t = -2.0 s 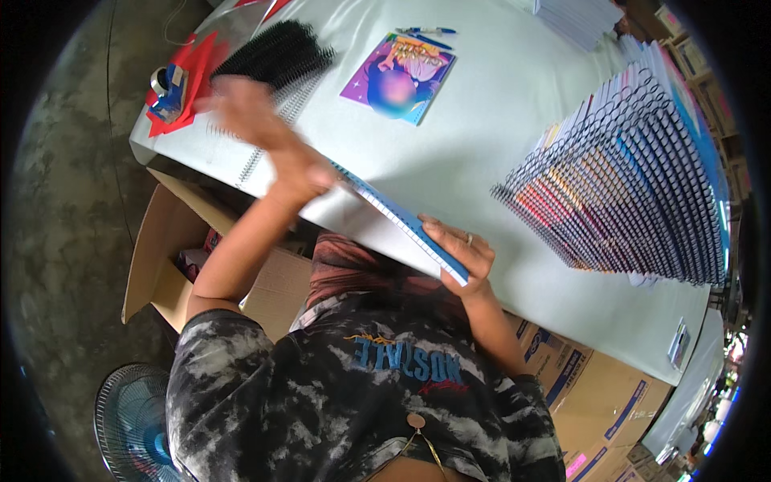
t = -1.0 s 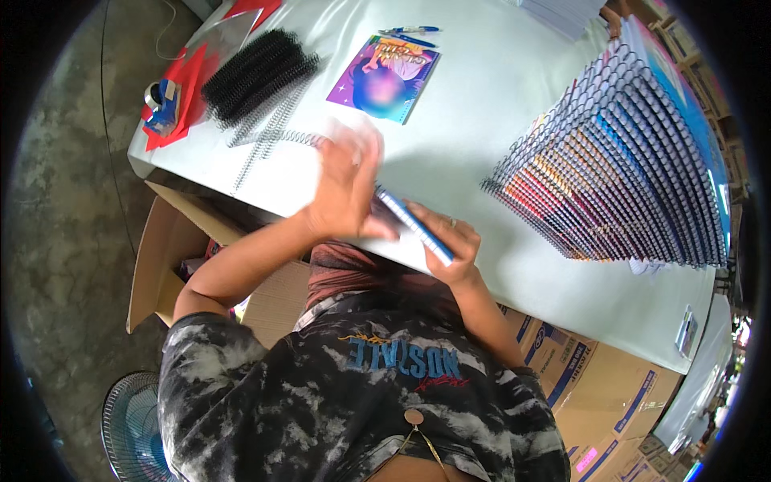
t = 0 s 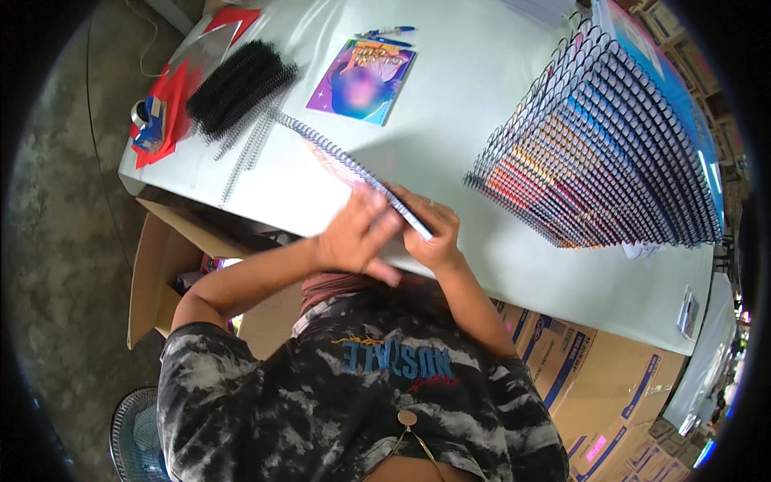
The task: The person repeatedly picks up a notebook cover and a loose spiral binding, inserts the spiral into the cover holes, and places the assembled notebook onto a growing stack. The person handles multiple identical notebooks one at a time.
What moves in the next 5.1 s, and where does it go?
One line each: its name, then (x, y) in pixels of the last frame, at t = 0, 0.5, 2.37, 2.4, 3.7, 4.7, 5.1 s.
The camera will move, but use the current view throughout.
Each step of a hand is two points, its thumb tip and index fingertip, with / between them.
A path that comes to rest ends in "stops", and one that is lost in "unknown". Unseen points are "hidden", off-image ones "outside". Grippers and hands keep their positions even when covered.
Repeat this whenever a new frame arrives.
blue and pink Glam Girl notebook: (358, 181) (354, 188) hidden hidden (706, 132) (670, 87) (670, 87)
blue and pink Glam Girl notebook: (363, 81) (363, 81) (363, 81) (363, 81) (363, 81) (383, 96) (396, 232)
black spiral coil: (334, 152) (340, 173) hidden hidden hidden hidden hidden
left hand: (386, 289)/(392, 207) (412, 264)/(411, 176) unknown
right hand: (396, 217)/(390, 186) (370, 225)/(373, 184) unknown

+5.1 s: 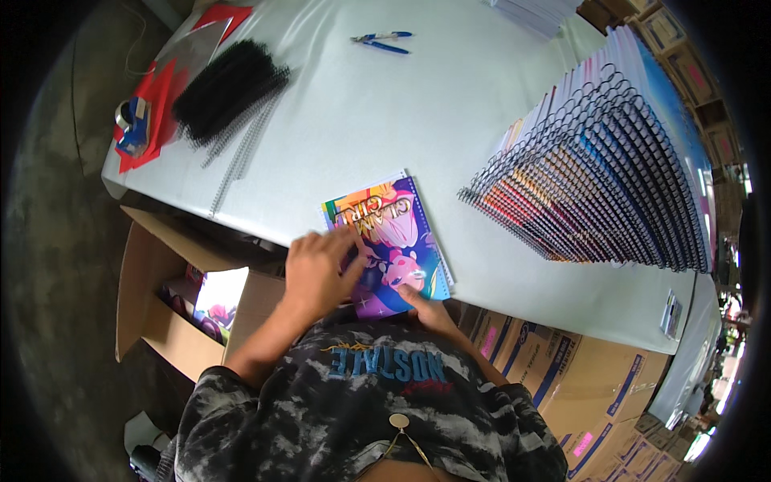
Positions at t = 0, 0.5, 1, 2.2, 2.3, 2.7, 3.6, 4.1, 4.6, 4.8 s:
blue and pink Glam Girl notebook: (388, 247) (414, 204) (412, 213) (411, 210) (410, 210) (408, 215) (373, 233) (372, 238) (361, 247) (372, 232)
black spiral coil: (233, 171) (233, 171) (232, 164) (275, 164) (286, 168) (295, 163) (279, 181) (270, 171) (271, 210) (300, 179)
left hand: (356, 258)/(350, 226) (361, 194)/(361, 168) (254, 143)/(242, 137) (332, 168)/(334, 148) (331, 171)/(341, 145) (327, 173)/(338, 147) (311, 235)/(242, 170) (341, 275)/(312, 209) (356, 268)/(323, 191) (381, 276)/(358, 226)
right hand: (402, 287)/(396, 281) (440, 234)/(443, 217) (449, 233)/(448, 213) (454, 229)/(450, 211) (454, 229)/(451, 212) (446, 232)/(444, 213) (414, 253)/(407, 236) (401, 263)/(394, 245) (395, 260)/(387, 240) (400, 256)/(395, 236)

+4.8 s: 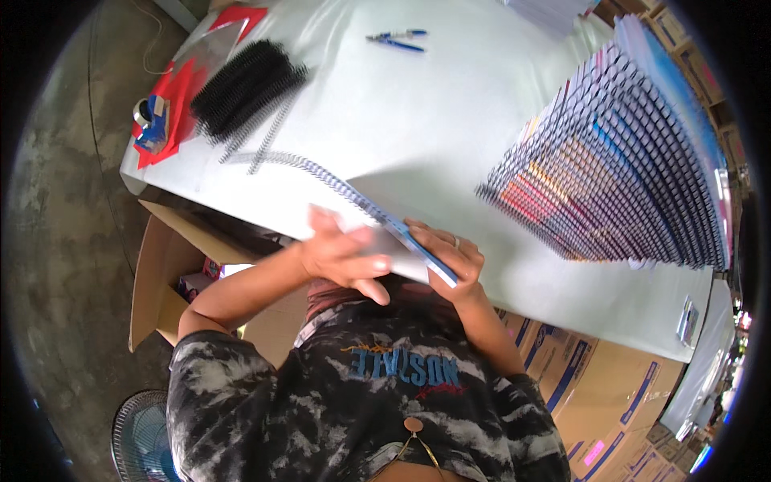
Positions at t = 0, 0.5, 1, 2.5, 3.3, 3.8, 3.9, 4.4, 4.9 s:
blue and pink Glam Girl notebook: (388, 227) (397, 241) (390, 235) (329, 279) hidden (674, 115) (677, 118) (629, 97) (616, 95)
black spiral coil: (316, 171) (368, 212) (383, 223) (186, 448) hidden (717, 188) (718, 188) (669, 152) (658, 154)
tall stack of spiral notebooks: (617, 166) (617, 166) (617, 166) (617, 166) (617, 166) (617, 166) (617, 166) (580, 157) (581, 153)
left hand: (396, 272)/(373, 218) (399, 291)/(392, 229) (408, 296)/(408, 237) (314, 217)/(309, 201) unknown
right hand: (416, 252)/(410, 231) (403, 249)/(403, 221) (393, 249)/(393, 219) (334, 221)/(335, 201) unknown

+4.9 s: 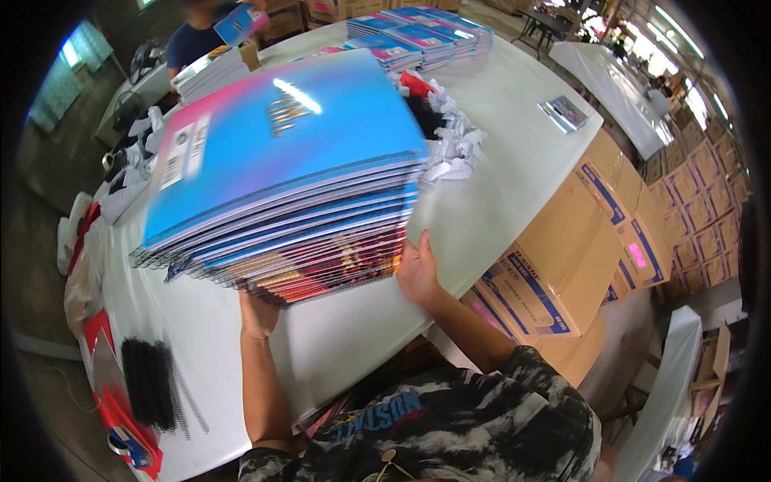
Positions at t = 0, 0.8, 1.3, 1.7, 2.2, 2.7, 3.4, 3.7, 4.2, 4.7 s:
blue and pink Glam Girl notebook: (283, 139) (224, 143) (224, 143) (224, 143) (224, 143) (266, 73) (283, 118) (270, 80) hidden hidden
black spiral coil: (283, 202) (196, 220) (196, 220) (196, 220) hidden hidden hidden hidden hidden hidden
tall stack of spiral notebooks: (307, 217) (246, 240) (246, 240) (246, 240) (246, 240) (284, 191) (304, 221) (307, 231) stops
blue-handled cutting pliers: (175, 272) (202, 290) (219, 301) (232, 334) (243, 360) (218, 366) (218, 366) (218, 366) (237, 376) (299, 377)
white bag of black coil offcuts: (434, 124) (434, 124) (425, 141) (440, 184) (410, 247) (428, 276) stops
left hand: (234, 277)/(268, 258) (206, 269)/(197, 256) (229, 303)/(220, 297) (249, 339)/(222, 325) (246, 368)/(243, 355) (209, 285)/(238, 271) (233, 289)/(264, 276) (220, 302)/(219, 295) (256, 369)/(231, 366) (293, 355)/(307, 346)
right hand: (426, 229)/(383, 223) (405, 183)/(410, 138) (438, 198)/(440, 186) (451, 251)/(452, 236) (383, 284)/(381, 251) (372, 187)/(350, 186) (403, 226)/(359, 225) (441, 250)/(427, 228) (270, 388)/(257, 372) (277, 330)/(266, 312)

